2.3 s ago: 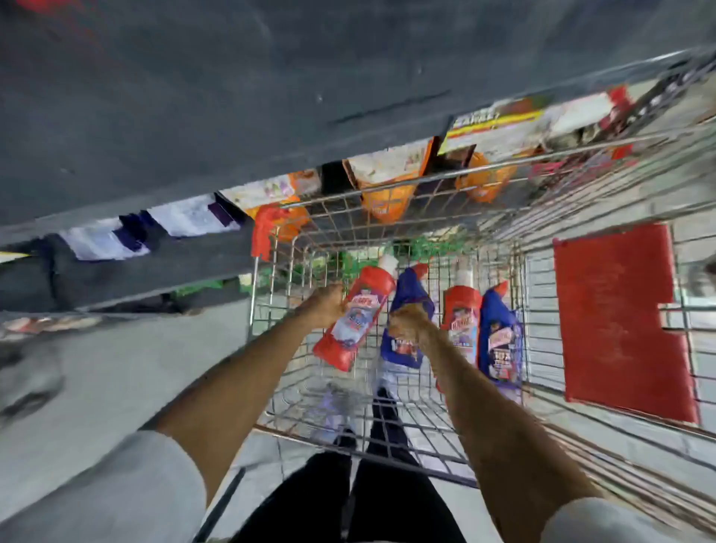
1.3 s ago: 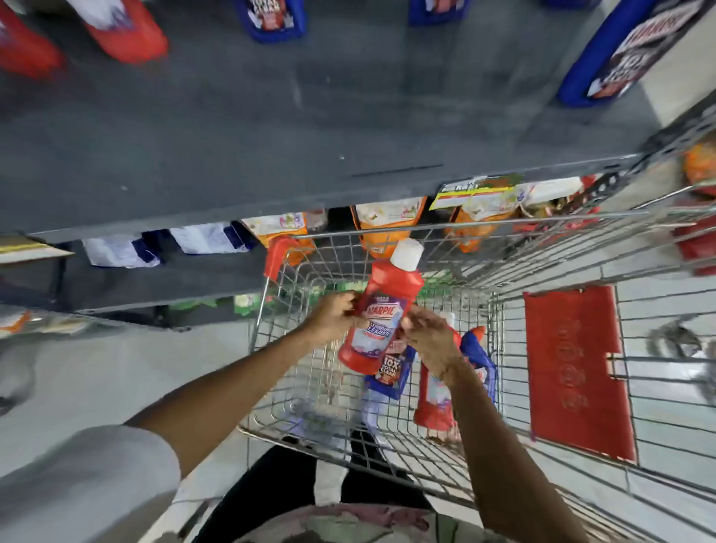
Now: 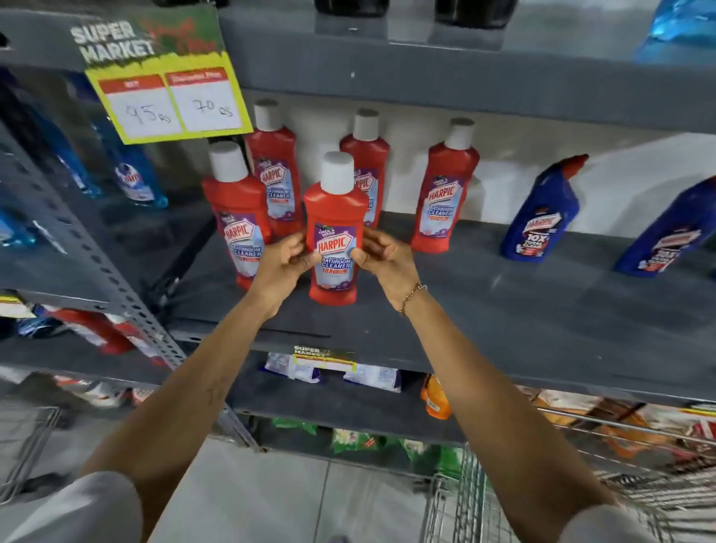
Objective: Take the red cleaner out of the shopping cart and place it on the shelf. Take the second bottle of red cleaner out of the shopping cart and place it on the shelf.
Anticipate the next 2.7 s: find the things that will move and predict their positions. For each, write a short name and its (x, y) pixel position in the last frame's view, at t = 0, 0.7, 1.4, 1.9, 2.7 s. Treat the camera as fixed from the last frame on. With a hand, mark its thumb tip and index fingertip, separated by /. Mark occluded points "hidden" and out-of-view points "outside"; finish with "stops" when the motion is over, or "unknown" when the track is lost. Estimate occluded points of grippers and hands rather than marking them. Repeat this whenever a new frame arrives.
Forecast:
left hand: (321, 257)/(317, 234) (416, 316)/(420, 318) outside outside outside/(715, 487)
right hand: (351, 255)/(355, 233) (455, 316)/(444, 345) outside outside outside

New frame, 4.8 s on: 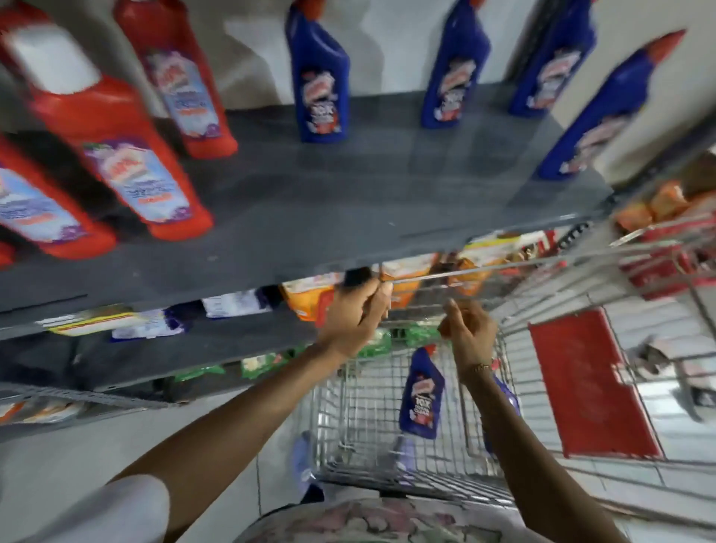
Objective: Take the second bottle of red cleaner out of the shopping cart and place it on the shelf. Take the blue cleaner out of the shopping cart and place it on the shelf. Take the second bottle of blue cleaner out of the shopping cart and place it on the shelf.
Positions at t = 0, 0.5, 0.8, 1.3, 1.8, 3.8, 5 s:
blue Harpic cleaner bottle: (422, 394) (422, 394) (425, 393) (474, 336) (413, 204) hidden (274, 155)
blue Harpic cleaner bottle: (506, 400) (506, 400) (506, 400) (506, 400) (506, 400) (502, 401) (522, 266)
left hand: (386, 283)/(388, 310) (417, 375)/(414, 384) (424, 384)/(418, 388) (457, 345)/(455, 330) (380, 225)/(385, 200) (489, 397)/(480, 405) (493, 280)/(499, 265)
right hand: (451, 305)/(445, 318) (468, 387)/(463, 389) (438, 401)/(437, 405) (492, 362)/(490, 346) (433, 229)/(429, 198) (507, 419)/(510, 423) (538, 292)/(546, 275)

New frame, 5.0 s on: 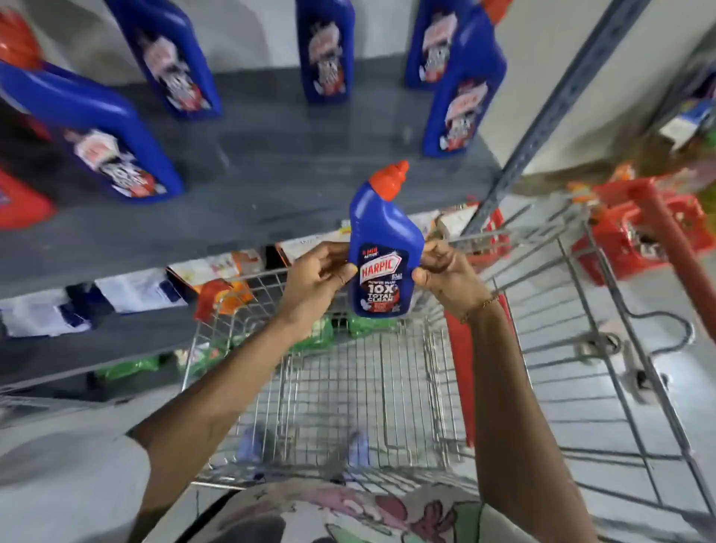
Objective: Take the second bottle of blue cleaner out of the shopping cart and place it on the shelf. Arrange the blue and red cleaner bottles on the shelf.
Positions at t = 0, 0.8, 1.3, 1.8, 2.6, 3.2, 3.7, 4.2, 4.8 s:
blue Harpic cleaner bottle: (95, 134) (95, 134) (95, 134) (101, 133) (185, 123) (175, 127) stops
blue Harpic cleaner bottle: (383, 249) (275, 96) (282, 112) (282, 112) (345, 105) stops
left hand: (349, 264)/(351, 248) (244, 123)/(238, 106) (179, 175)/(172, 180) (153, 202)/(118, 175) (217, 190)/(191, 166) (208, 194)/(181, 168) (205, 194)/(179, 164) (205, 193)/(177, 166) outside
right hand: (403, 276)/(405, 258) (304, 124)/(303, 98) (325, 158)/(331, 126) (296, 176)/(303, 143) (353, 170)/(355, 142) (353, 171)/(354, 143) (354, 171)/(353, 144) (358, 174)/(365, 141) (170, 227)/(155, 224)

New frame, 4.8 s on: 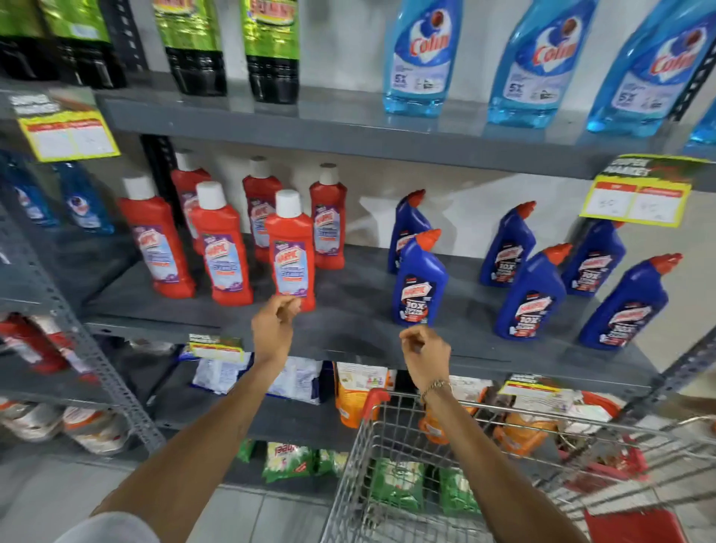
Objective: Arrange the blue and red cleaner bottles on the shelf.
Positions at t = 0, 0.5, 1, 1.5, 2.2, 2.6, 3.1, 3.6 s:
red Harpic cleaner bottle: (220, 249) (220, 249) (221, 248) (239, 250) stops
red Harpic cleaner bottle: (291, 254) (291, 254) (293, 254) (318, 258) stops
left hand: (290, 310)/(290, 302) (232, 307)/(203, 277) (230, 298)/(220, 275) (245, 298)/(236, 279) (241, 298)/(234, 280) (240, 306)/(231, 306) (344, 345)/(339, 320) (345, 346)/(339, 321)
right hand: (402, 341)/(395, 337) (308, 305)/(322, 288) (294, 302)/(308, 285) (319, 306)/(332, 292) (313, 308)/(330, 291) (387, 325)/(389, 328) (414, 325)/(433, 311) (420, 317)/(428, 305)

